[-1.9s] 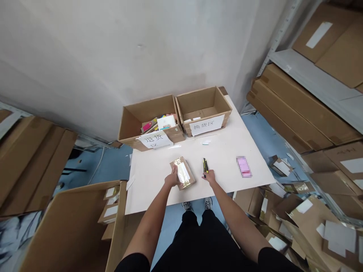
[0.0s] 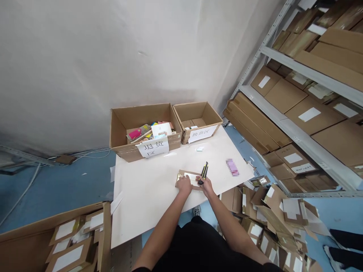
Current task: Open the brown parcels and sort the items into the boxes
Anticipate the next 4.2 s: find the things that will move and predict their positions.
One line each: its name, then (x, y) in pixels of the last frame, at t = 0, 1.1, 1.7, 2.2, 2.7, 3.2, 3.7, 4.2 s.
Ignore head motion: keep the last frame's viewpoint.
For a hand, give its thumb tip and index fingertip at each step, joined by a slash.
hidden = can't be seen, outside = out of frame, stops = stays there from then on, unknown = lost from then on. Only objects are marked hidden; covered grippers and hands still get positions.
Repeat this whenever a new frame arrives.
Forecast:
black and yellow utility knife: (204, 174) (210, 177) (209, 176) (210, 182) (204, 172) (203, 181) (213, 174) (209, 179)
right hand: (199, 177)/(200, 177) (210, 177)/(211, 183) (210, 176)/(211, 181) (212, 181)/(211, 188) (198, 176)/(203, 175) (199, 184)/(205, 181) (211, 173)/(212, 174) (205, 174)/(208, 179)

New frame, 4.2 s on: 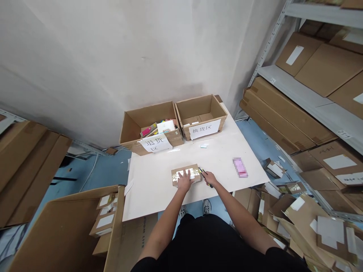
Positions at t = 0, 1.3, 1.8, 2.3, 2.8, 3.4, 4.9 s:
small brown cardboard parcel: (186, 175) (187, 176) (174, 174) (167, 174) (167, 176) (166, 176) (169, 168)
black and yellow utility knife: (205, 177) (199, 170) (184, 178) (172, 181) (168, 169) (167, 169) (188, 173)
left hand: (193, 181)/(189, 170) (182, 182)/(181, 176) (171, 186)/(169, 181) (168, 177)/(161, 169) (165, 182)/(163, 168) (164, 181)/(162, 167) (167, 173)/(166, 165)
right hand: (201, 171)/(204, 177) (198, 165)/(198, 167) (181, 173)/(182, 175) (169, 176)/(172, 176) (165, 171)/(168, 170) (165, 176)/(167, 172) (184, 166)/(186, 171)

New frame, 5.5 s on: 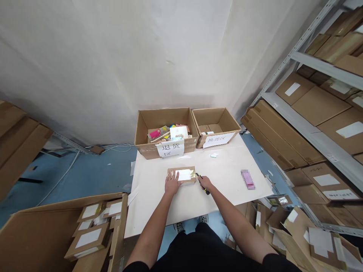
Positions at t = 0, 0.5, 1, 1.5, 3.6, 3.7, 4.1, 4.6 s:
small brown cardboard parcel: (182, 175) (183, 178) (186, 184) (185, 184) (191, 181) (194, 181) (201, 182) (205, 182)
black and yellow utility knife: (203, 184) (198, 176) (194, 168) (202, 185) (217, 176) stops
left hand: (181, 181)/(178, 172) (184, 186)/(179, 177) (183, 196)/(180, 194) (184, 192)/(186, 179) (189, 181)/(182, 175) (192, 181)/(185, 176) (193, 179)/(194, 184) (192, 181)/(189, 176)

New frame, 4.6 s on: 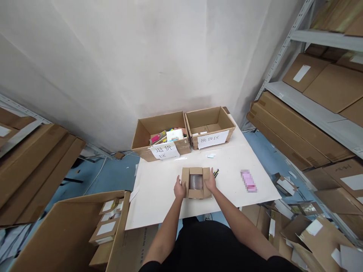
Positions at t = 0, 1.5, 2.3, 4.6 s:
small brown cardboard parcel: (196, 183) (185, 172) (183, 170) (155, 179)
clear bubble wrap pouch: (196, 182) (190, 174) (192, 174) (199, 173)
left hand: (183, 182)/(181, 176) (185, 187)/(187, 186) (180, 187)/(181, 188) (189, 179)/(190, 176)

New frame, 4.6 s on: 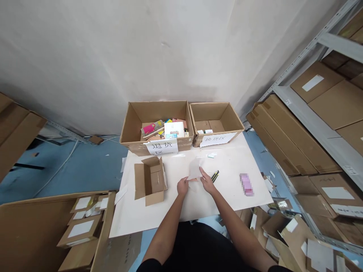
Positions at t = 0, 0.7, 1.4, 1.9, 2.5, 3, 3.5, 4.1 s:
clear bubble wrap pouch: (195, 170) (180, 178) stops
small pink printed packet: hidden (195, 171) (195, 173) (197, 174) (196, 156) (196, 156) (193, 156) (184, 147)
left hand: (188, 181)/(188, 177) (174, 192)/(175, 184) (187, 177)/(188, 174) (194, 176)/(194, 175) (192, 165)/(189, 157) (209, 175)/(203, 158) (195, 173)/(188, 159) (182, 158)/(179, 148)
right hand: (200, 178)/(199, 167) (190, 183)/(189, 174) (199, 189)/(194, 178) (199, 185)/(198, 174) (208, 165)/(205, 158) (212, 172)/(203, 164) (209, 170)/(204, 160) (193, 155)/(192, 150)

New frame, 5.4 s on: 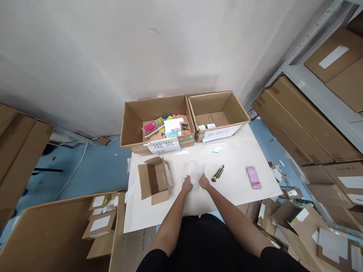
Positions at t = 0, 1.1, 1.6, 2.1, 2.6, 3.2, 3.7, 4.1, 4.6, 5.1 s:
small brown cardboard parcel: (155, 180) (170, 186) (174, 183) (247, 183) (362, 268) outside outside hidden hidden hidden
clear bubble wrap pouch: (194, 174) hidden (182, 173) (230, 169) (305, 231) hidden hidden hidden hidden hidden

